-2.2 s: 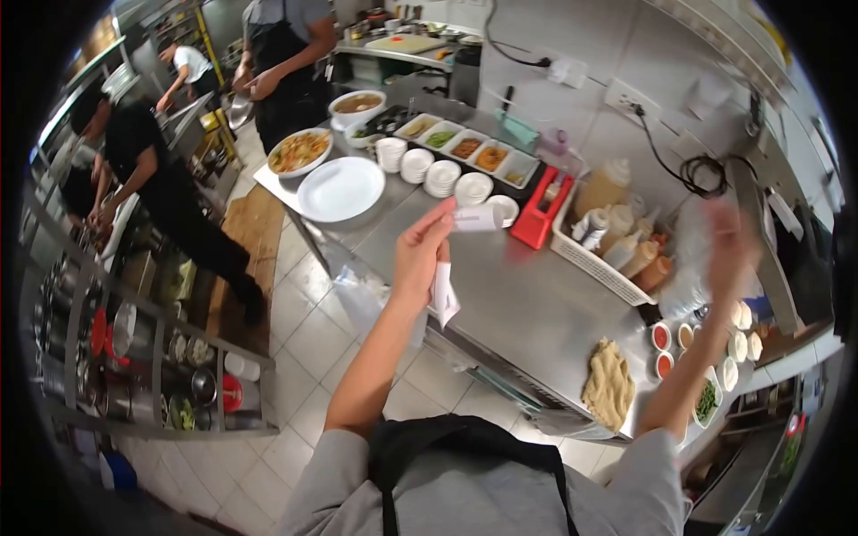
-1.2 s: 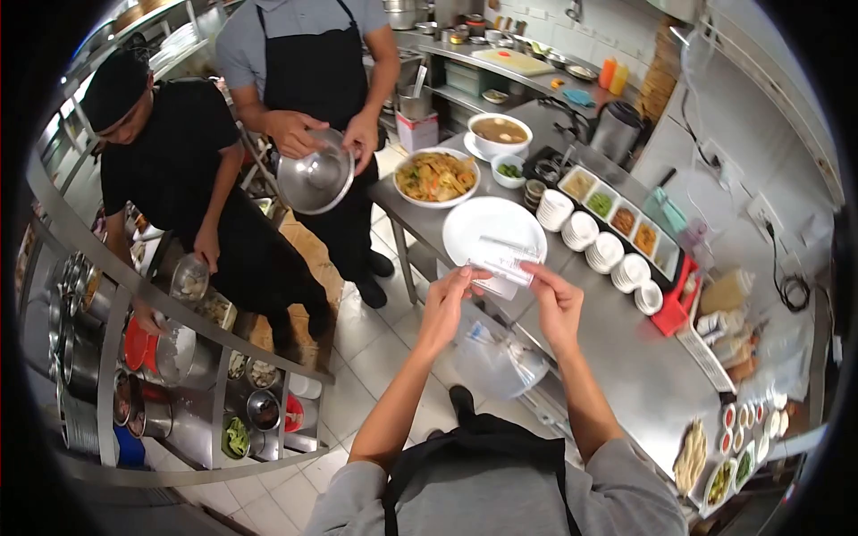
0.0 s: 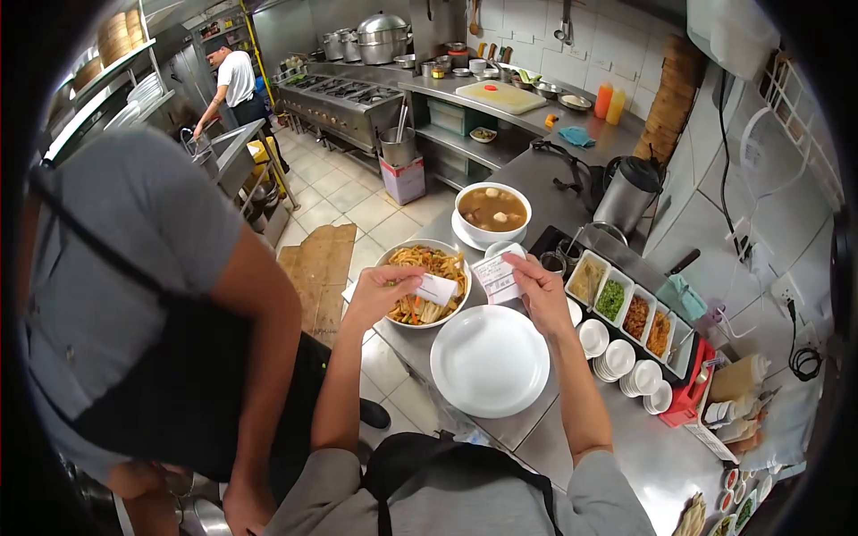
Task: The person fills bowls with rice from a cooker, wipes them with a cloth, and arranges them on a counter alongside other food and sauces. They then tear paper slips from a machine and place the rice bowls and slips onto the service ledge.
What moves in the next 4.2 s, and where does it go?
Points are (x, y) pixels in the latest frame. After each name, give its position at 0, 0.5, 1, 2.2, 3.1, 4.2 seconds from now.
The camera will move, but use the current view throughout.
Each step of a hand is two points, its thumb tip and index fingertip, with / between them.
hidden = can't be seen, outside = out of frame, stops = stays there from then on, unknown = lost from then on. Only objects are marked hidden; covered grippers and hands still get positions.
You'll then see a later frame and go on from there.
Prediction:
white printed paper slip: (436, 288) (401, 258) (357, 268) hidden hidden hidden
white printed paper slip: (497, 275) (443, 264) (385, 297) outside (781, 405) (779, 408)
left hand: (418, 281)/(421, 273) (387, 270)/(387, 247) (354, 289)/(352, 265) outside unknown
right hand: (514, 278)/(502, 261) (455, 259)/(440, 250) (380, 277)/(379, 281) unknown

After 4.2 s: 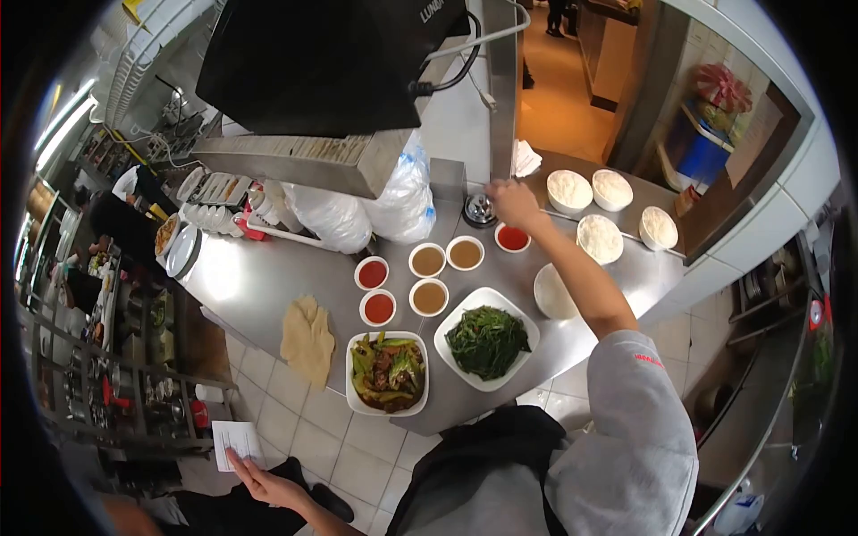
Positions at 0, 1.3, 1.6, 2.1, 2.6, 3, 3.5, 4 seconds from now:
white printed paper slip: (236, 444) (346, 437) (350, 439) (332, 432) (290, 400) (262, 353) hidden hidden
white bowl of rice: (554, 291) (554, 291) (554, 291) (554, 291) (549, 277) (549, 265) (284, 338) (234, 364)
left hand: (245, 464)/(229, 451) (333, 426)/(342, 428) (334, 429)/(343, 429) (317, 427)/(322, 422) (281, 406)/(281, 393) (267, 375)/(256, 355) (244, 350)/(263, 323) (209, 383)/(214, 356)
right hand: (499, 200)/(490, 193) (522, 354)/(514, 354) (438, 381)/(438, 392) (575, 318)/(581, 303) (537, 308)/(574, 258) (541, 291)/(582, 241) (299, 380)/(268, 295) (238, 377)/(236, 367)

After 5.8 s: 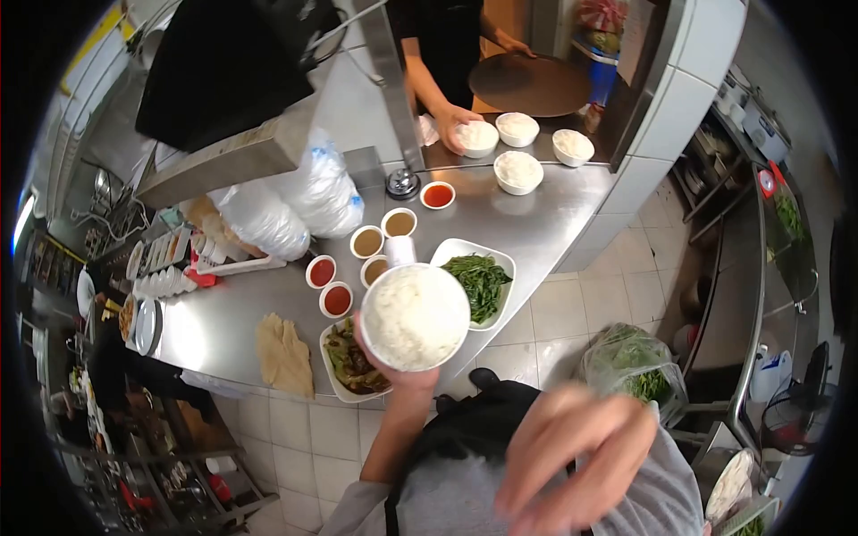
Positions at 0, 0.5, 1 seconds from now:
white printed paper slip: (399, 251) (518, 213) (268, 403)
white bowl of rice: (414, 318) (580, 246) (534, 218)
left hand: (353, 323)/(383, 280) (533, 230)/(520, 216) (318, 418)/(276, 405)
right hand: (567, 519)/(549, 502) (563, 289)/(610, 222) (525, 238)/(565, 198)

